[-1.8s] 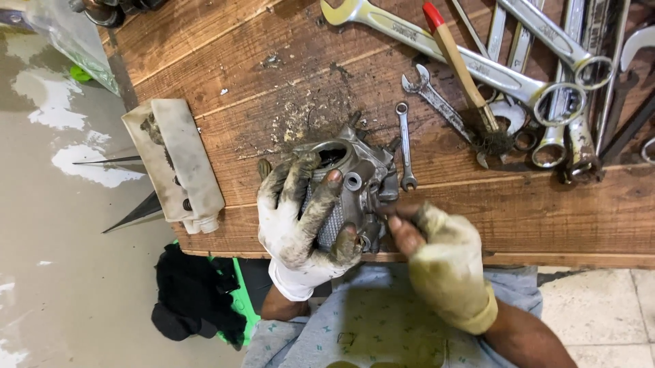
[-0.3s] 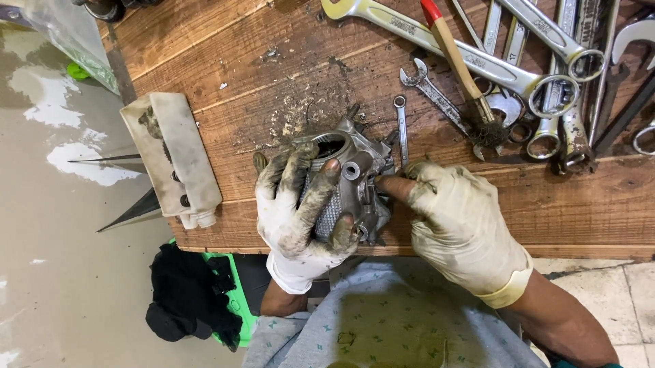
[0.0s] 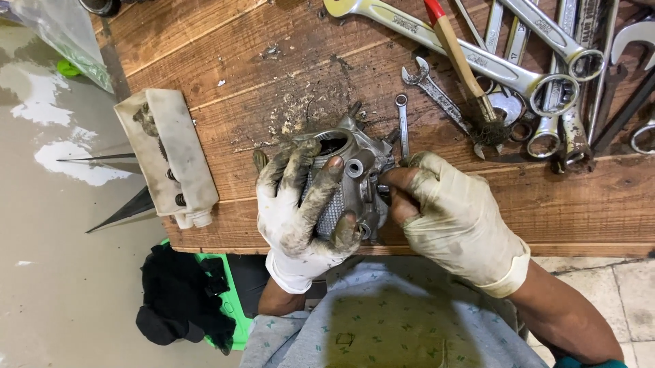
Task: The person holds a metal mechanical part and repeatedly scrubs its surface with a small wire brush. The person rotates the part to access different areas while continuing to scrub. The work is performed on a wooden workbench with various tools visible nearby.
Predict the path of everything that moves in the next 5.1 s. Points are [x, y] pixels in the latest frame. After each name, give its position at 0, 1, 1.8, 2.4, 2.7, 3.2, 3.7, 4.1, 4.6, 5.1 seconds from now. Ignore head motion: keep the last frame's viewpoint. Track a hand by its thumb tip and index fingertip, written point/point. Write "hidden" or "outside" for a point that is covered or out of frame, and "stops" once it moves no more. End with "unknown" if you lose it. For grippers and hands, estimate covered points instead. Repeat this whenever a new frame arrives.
gray metal cylinder head: [341, 184] [338, 186] [340, 185] [339, 183] [340, 183] [339, 184] [338, 180] [341, 183] [340, 180] [343, 166]
right hand: [403, 189]/[388, 178] [410, 204]/[382, 199] [396, 204]/[382, 200] [386, 212]/[376, 208] [391, 202]/[387, 195] [389, 198]/[378, 193] [393, 202]/[392, 211] [394, 202]/[391, 207] [411, 188]/[405, 185] [394, 193]/[395, 186]

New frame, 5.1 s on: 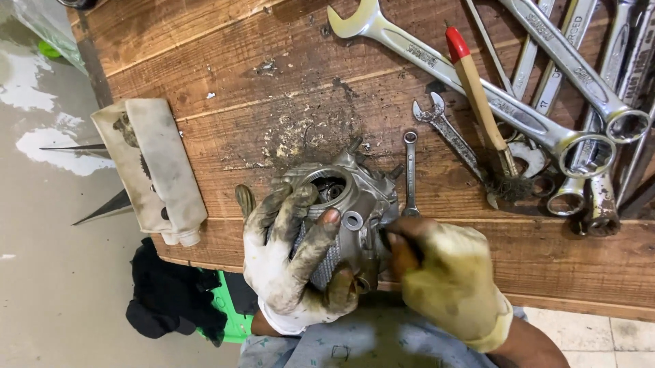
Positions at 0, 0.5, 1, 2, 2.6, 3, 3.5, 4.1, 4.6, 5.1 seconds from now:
gray metal cylinder head: [341, 228] [342, 234] [341, 238] [311, 234] [307, 233] [309, 233] [316, 230] [314, 231] [315, 232] [320, 231]
left hand: [343, 266]/[334, 216] [343, 268]/[335, 219] [346, 270]/[336, 219] [327, 270]/[325, 216] [322, 272]/[321, 216] [327, 266]/[324, 216] [332, 267]/[326, 216] [329, 268]/[322, 215] [329, 269]/[322, 214] [334, 265]/[326, 212]
right hand: [394, 240]/[396, 234] [393, 247]/[395, 247] [390, 252]/[384, 249] [400, 259]/[395, 271] [394, 257]/[379, 256] [388, 242]/[378, 242] [394, 255]/[381, 254] [395, 254]/[381, 256] [391, 254]/[382, 262] [388, 260]/[376, 265]

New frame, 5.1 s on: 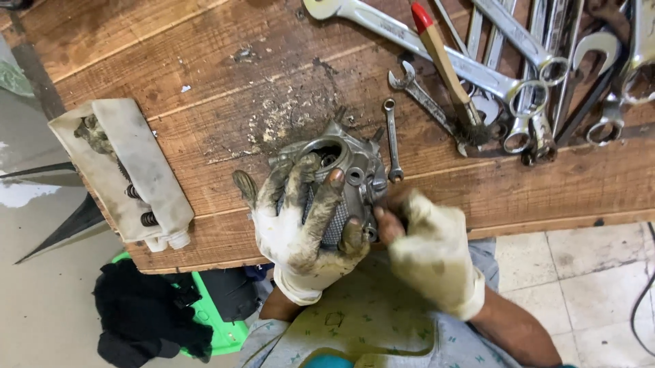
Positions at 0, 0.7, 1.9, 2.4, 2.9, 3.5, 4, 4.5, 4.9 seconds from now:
gray metal cylinder head: [333, 188] [340, 188] [347, 189] [347, 191] [345, 192] [343, 179] stops
left hand: [350, 215]/[336, 170] [369, 216]/[354, 170] [361, 212]/[349, 166] [366, 219]/[351, 175] [362, 220]/[351, 174] [349, 213]/[337, 170] [356, 212]/[338, 171] stops
right hand: [387, 212]/[379, 217] [381, 203]/[376, 206] [380, 201]/[378, 205] [379, 191]/[375, 195] [386, 195]/[380, 187] [389, 196]/[384, 197] [385, 181]/[385, 185] [391, 186]/[388, 188] [392, 188]/[386, 189]

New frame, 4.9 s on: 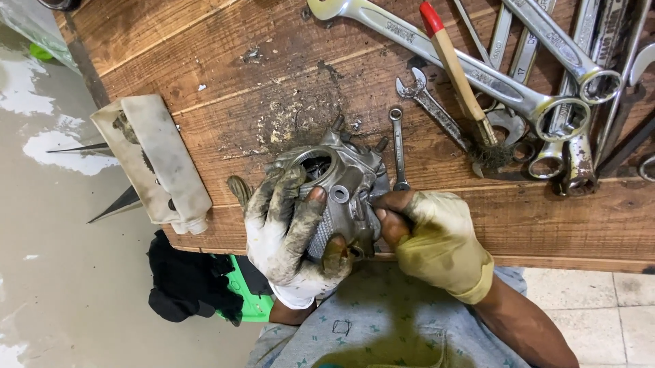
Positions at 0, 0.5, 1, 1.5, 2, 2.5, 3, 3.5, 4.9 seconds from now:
right hand: [388, 209]/[381, 209] [388, 210]/[377, 209] [383, 206]/[379, 208] [383, 206]/[382, 211] [380, 208]/[381, 210] [389, 206]/[389, 227] [386, 209]/[384, 224] [380, 212]/[377, 216] [379, 212]/[384, 218]

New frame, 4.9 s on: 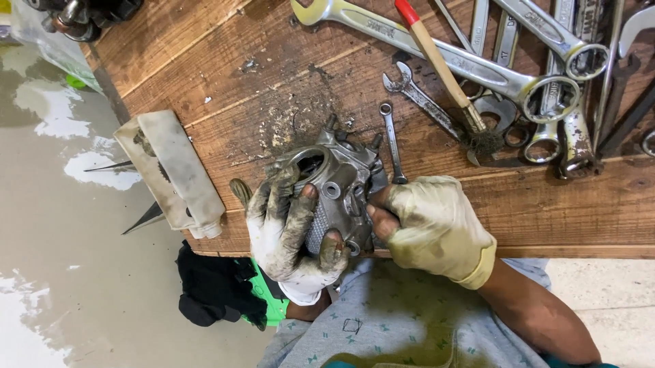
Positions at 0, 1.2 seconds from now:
gray metal cylinder head: [325, 199] [342, 183]
left hand: [330, 232]/[310, 188] [315, 227]/[282, 165]
right hand: [372, 204]/[378, 210] [388, 218]/[381, 204]

